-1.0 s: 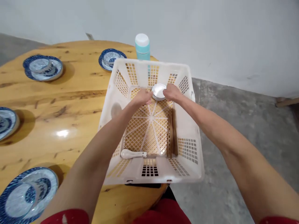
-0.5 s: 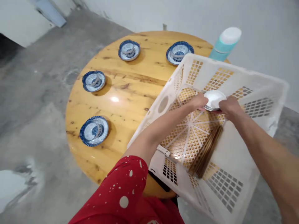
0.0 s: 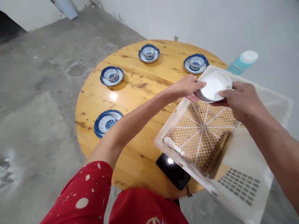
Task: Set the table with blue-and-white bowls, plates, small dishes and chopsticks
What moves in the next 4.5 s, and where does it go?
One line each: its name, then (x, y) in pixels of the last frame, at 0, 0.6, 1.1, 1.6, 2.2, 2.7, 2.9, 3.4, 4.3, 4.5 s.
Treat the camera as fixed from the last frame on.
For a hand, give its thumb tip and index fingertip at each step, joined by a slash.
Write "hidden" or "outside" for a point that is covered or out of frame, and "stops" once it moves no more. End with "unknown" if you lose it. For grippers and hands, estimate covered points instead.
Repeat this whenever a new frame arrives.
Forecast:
small white dish: (215, 85) (143, 93) (145, 91) (146, 92) (138, 98) (123, 145) (122, 146) (123, 146) (123, 146) (121, 148)
left hand: (184, 81)/(185, 90) (138, 91)/(138, 95) (142, 90)/(142, 91) (140, 90)/(141, 88) (131, 93)/(132, 97) (116, 146)/(121, 143) (116, 148)/(115, 150) (118, 147)/(118, 149) (116, 146)/(117, 148) (109, 147)/(109, 151)
right hand: (217, 93)/(216, 89) (148, 98)/(147, 95) (150, 95)/(150, 93) (151, 94)/(154, 93) (146, 100)/(146, 101) (131, 144)/(132, 144) (129, 148)/(130, 147) (129, 148)/(131, 147) (126, 149)/(129, 149) (131, 153)/(134, 154)

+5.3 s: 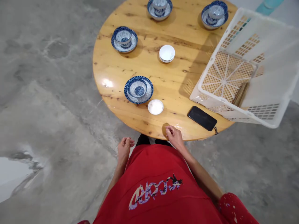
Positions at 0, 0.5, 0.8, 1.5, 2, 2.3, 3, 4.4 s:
left hand: (130, 138)/(131, 139) (104, 135)/(108, 136) (76, 135)/(83, 137) (65, 94)/(73, 99) (54, 67)/(62, 73) (57, 40)/(64, 47) (71, 27)/(75, 33) (113, 16)/(114, 21)
right hand: (167, 130)/(165, 129) (141, 129)/(141, 128) (107, 129)/(108, 128) (83, 101)/(82, 102) (71, 67)/(70, 68) (75, 56)/(75, 57) (83, 50)/(88, 55) (157, 63)/(157, 68)

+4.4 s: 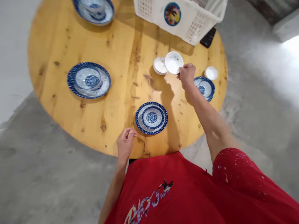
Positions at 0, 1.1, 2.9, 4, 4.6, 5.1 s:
small white dish: (174, 62) (176, 111) stops
small white dish: (160, 65) (160, 65) (160, 65) (132, 89) (115, 106) (115, 105)
left hand: (133, 131)/(135, 132) (133, 128)/(134, 128) (126, 124)/(127, 125) (121, 103)/(126, 107) (111, 113)/(114, 117) (87, 96)/(91, 98)
right hand: (182, 68)/(179, 72) (181, 115)/(181, 115) (169, 74)/(170, 74) (142, 89)/(141, 87) (124, 103)/(124, 101) (125, 104)/(124, 101)

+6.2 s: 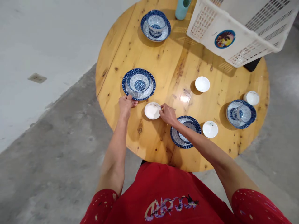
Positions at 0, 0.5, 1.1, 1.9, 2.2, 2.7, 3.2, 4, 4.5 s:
small white dish: (202, 84) (202, 84) (202, 84) (202, 84) (202, 84) (202, 84) (203, 84) (153, 142) (73, 152)
left hand: (130, 94)/(133, 98) (145, 113)/(147, 116) (145, 112)/(146, 116) (146, 112)/(146, 114) (146, 112)/(146, 114) (147, 111)/(146, 114) (146, 128)/(146, 128) (147, 144)/(148, 149) (62, 155)/(67, 161)
right hand: (162, 111)/(160, 108) (160, 110)/(159, 108) (159, 110)/(158, 109) (202, 136)/(202, 134) (200, 137)/(200, 134) (200, 114)/(199, 111) (208, 86)/(203, 90) (160, 144)/(159, 143) (88, 154)/(89, 153)

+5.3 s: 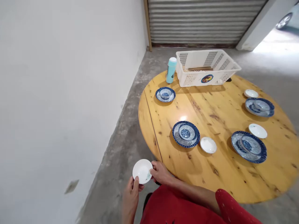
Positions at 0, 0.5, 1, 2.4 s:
small white dish: (143, 171) (155, 129) (164, 109) (168, 106)
left hand: (138, 176)/(140, 182) (150, 129)/(149, 134) (160, 109)/(159, 112) (164, 106)/(163, 108)
right hand: (151, 172)/(150, 171) (160, 133)/(158, 134) (167, 114)/(166, 115) (170, 110)/(170, 113)

